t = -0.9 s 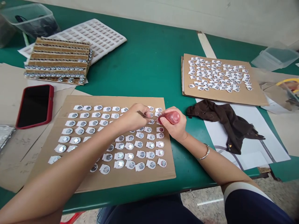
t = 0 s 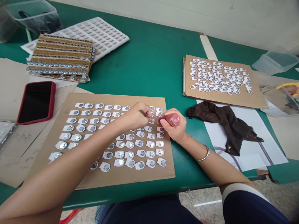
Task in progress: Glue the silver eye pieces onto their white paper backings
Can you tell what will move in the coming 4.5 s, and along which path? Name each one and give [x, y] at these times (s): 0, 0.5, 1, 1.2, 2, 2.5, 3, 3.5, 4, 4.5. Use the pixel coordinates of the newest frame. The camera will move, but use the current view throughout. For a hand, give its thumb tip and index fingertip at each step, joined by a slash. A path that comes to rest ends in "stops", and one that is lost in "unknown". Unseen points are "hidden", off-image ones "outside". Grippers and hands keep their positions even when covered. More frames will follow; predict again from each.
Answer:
red glue squeeze bottle: [172, 119] [172, 119] [171, 119] [172, 120] [169, 120] [169, 121] [181, 113] [176, 114] [178, 112] [177, 111]
metal tweezers: [146, 115] [145, 115] [145, 115] [145, 115] [145, 115] [145, 115] [132, 125] [122, 129] [133, 136] [136, 137]
left hand: [150, 121]/[150, 120] [150, 121]/[151, 120] [150, 121]/[150, 120] [150, 121]/[150, 120] [149, 121]/[150, 120] [149, 121]/[149, 120] [146, 127]/[142, 127] [137, 128]/[134, 127] [144, 135]/[142, 133] [146, 136]/[145, 136]
right hand: [161, 121]/[166, 116] [161, 121]/[165, 116] [160, 121]/[165, 116] [160, 121]/[165, 116] [158, 122]/[163, 117] [158, 123]/[163, 116] [184, 107]/[180, 107] [182, 107]/[175, 107] [188, 104]/[176, 105] [184, 105]/[175, 106]

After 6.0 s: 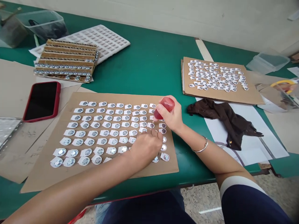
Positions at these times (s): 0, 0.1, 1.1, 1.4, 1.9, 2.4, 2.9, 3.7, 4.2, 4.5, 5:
red glue squeeze bottle: [164, 108] [163, 109] [158, 113] [158, 112] [158, 112] [159, 112] [159, 111] [161, 110] [159, 112] [161, 111] [172, 121]
metal tweezers: [155, 138] [154, 137] [157, 147] [157, 148] [156, 147] [156, 147] [157, 147] [157, 147] [155, 144] [146, 128] [141, 119]
left hand: [150, 140]/[155, 141] [151, 139]/[155, 141] [155, 139]/[156, 143] [154, 139]/[156, 143] [154, 139]/[156, 143] [154, 139]/[155, 143] [154, 139]/[156, 143] [153, 139]/[155, 142] [148, 138]/[153, 141] [148, 129]/[147, 133] [149, 125]/[148, 125]
right hand: [157, 105]/[160, 104] [155, 108]/[159, 106] [148, 115]/[155, 110] [148, 115]/[154, 110] [148, 114]/[155, 109] [148, 114]/[155, 110] [149, 112]/[156, 108] [151, 112]/[158, 108] [148, 116]/[156, 110] [150, 116]/[156, 110] [162, 121]/[168, 116]

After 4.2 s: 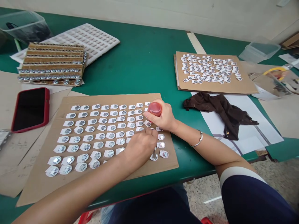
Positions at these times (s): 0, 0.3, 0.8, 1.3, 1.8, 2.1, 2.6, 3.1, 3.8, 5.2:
red glue squeeze bottle: [154, 110] [155, 109] [167, 117] [165, 118] [165, 117] [165, 118] [164, 119] stops
metal tweezers: [153, 142] [142, 127] [137, 119] stops
left hand: [145, 138]/[151, 139] [145, 128]/[144, 132] [145, 124]/[144, 124] stops
right hand: [143, 115]/[150, 108] [144, 115]/[151, 108] [157, 119]/[163, 114] [155, 120]/[161, 114] [154, 120]/[160, 113] [154, 120]/[161, 113] [153, 122]/[159, 114] [153, 122]/[159, 115] [154, 120]/[160, 113] [152, 122]/[158, 115]

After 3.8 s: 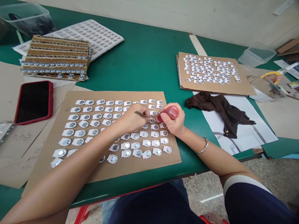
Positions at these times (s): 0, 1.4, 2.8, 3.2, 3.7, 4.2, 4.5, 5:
red glue squeeze bottle: [170, 113] [169, 114] [184, 101] [184, 101] [181, 102] [167, 112] [166, 113] [165, 113]
metal tweezers: [143, 115] [143, 115] [145, 129] [146, 128] [150, 127] [161, 148] [161, 150] [161, 150]
left hand: [150, 120]/[149, 120] [150, 119]/[149, 120] [156, 129]/[153, 131] [156, 129]/[153, 130] [155, 129]/[155, 133] [157, 142]/[160, 144] stops
right hand: [160, 115]/[165, 109] [158, 117]/[164, 110] [186, 93]/[182, 96] [187, 93]/[184, 95] [181, 97]/[181, 94] [158, 115]/[163, 108] [156, 116]/[161, 110] [156, 117]/[160, 111]

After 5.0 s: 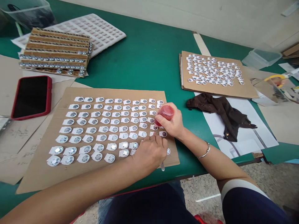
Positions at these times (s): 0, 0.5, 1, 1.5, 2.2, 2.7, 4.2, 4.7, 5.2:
red glue squeeze bottle: [165, 114] [166, 113] [167, 112] [167, 113] [167, 114] [174, 116] [176, 120] stops
metal tweezers: [160, 152] [160, 151] [160, 151] [160, 150] [158, 149] [154, 137] [146, 124] stops
left hand: [157, 144]/[160, 146] [157, 144]/[159, 146] [157, 143]/[159, 145] [156, 143]/[159, 146] [153, 142]/[157, 145] [151, 135]/[152, 140] [155, 127]/[152, 129] stops
right hand: [155, 117]/[160, 111] [156, 116]/[161, 110] [156, 115]/[163, 108] [157, 116]/[163, 109] [157, 118]/[163, 111] [164, 117]/[170, 111] [165, 123]/[172, 116] [164, 124]/[171, 117] [164, 125]/[171, 118]

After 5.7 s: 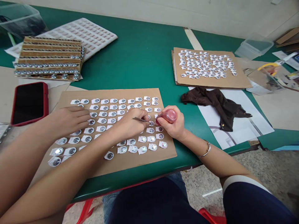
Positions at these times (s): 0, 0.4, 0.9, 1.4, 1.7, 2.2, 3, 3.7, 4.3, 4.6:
red glue squeeze bottle: [169, 116] [169, 116] [169, 116] [168, 117] [167, 117] [166, 117] [188, 98] [167, 116] [168, 114] [179, 108]
metal tweezers: [141, 119] [141, 119] [141, 119] [141, 119] [141, 119] [141, 118] [125, 122] [110, 121] [116, 126] [137, 136]
left hand: [150, 123]/[148, 125] [150, 123]/[147, 125] [150, 123]/[147, 125] [148, 123]/[147, 124] [148, 124]/[147, 124] [148, 123]/[147, 124] [143, 121]/[141, 121] [122, 115]/[122, 112] [129, 122]/[130, 121] [146, 135]/[147, 136]
right hand: [158, 120]/[163, 113] [158, 120]/[163, 113] [157, 120]/[163, 113] [156, 122]/[162, 114] [155, 122]/[161, 114] [155, 122]/[161, 114] [197, 90]/[187, 94] [157, 119]/[162, 112] [162, 113]/[165, 109] [182, 101]/[178, 100]

